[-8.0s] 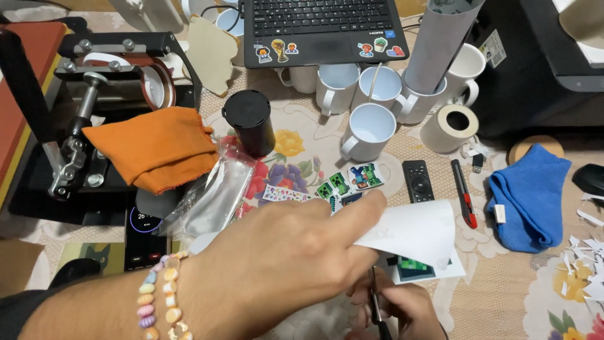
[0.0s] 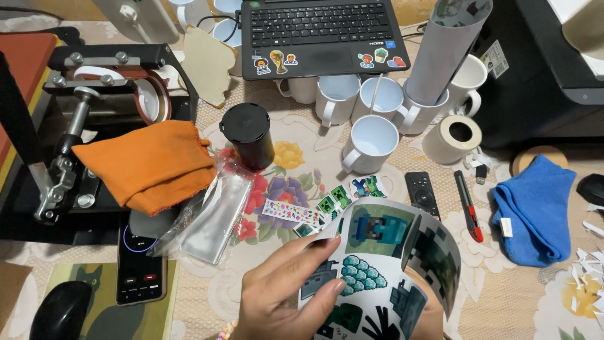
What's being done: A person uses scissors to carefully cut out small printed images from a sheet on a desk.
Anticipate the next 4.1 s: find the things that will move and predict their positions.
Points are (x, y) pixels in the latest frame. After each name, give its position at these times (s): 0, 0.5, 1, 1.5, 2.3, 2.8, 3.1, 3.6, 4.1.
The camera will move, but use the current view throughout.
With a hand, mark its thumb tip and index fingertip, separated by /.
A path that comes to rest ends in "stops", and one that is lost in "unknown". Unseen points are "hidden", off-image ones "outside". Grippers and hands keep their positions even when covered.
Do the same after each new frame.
black-handled scissors: hidden (411, 235) (407, 236) (402, 232) (405, 324) (391, 317) (387, 316) stops
printed Minecraft image sheet: (368, 279) (370, 277) (371, 278) (363, 275) (346, 313) (345, 321) (345, 323) (340, 321) (338, 316)
left hand: (342, 279)/(331, 240) (343, 278)/(332, 238) (346, 283)/(338, 242) (341, 276)/(332, 234) (319, 286)/(377, 256) (315, 295)/(387, 268) (319, 297)/(388, 269) (324, 298)/(386, 270) (323, 309)/(382, 261)
right hand: (388, 288)/(385, 267) (374, 282)/(370, 272) (400, 272)/(385, 265) (358, 289)/(363, 269) outside outside outside outside outside

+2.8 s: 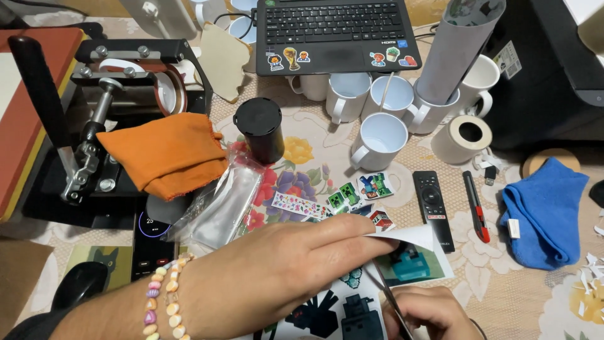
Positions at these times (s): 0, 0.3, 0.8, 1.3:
left hand: (320, 274)/(390, 249) (323, 275)/(390, 250) (328, 274)/(388, 251) (327, 288)/(385, 243)
right hand: (382, 336)/outside (372, 328)/(391, 335) (386, 336)/(394, 336) (388, 339)/outside

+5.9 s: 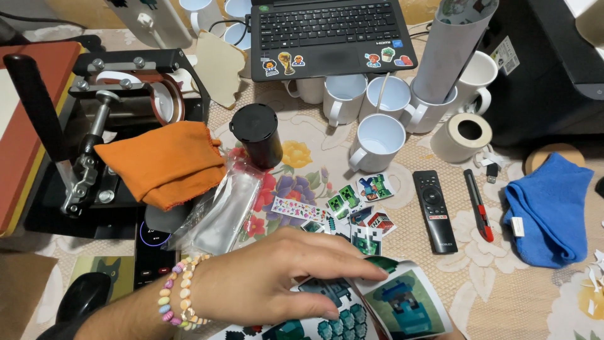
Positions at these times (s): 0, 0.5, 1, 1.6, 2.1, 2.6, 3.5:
black-handled scissors: hidden hidden hidden (367, 293) (355, 282) (359, 276) (390, 255)
printed Minecraft image sheet: (335, 316) (331, 313) (330, 310) (327, 271) (323, 264) (329, 260) (330, 278)
left hand: (344, 312)/(384, 277) (343, 307)/(380, 272) (342, 300)/(377, 257) (336, 217)/(334, 194) (338, 235)/(337, 215) (337, 237)/(337, 217) (353, 232)/(357, 211)

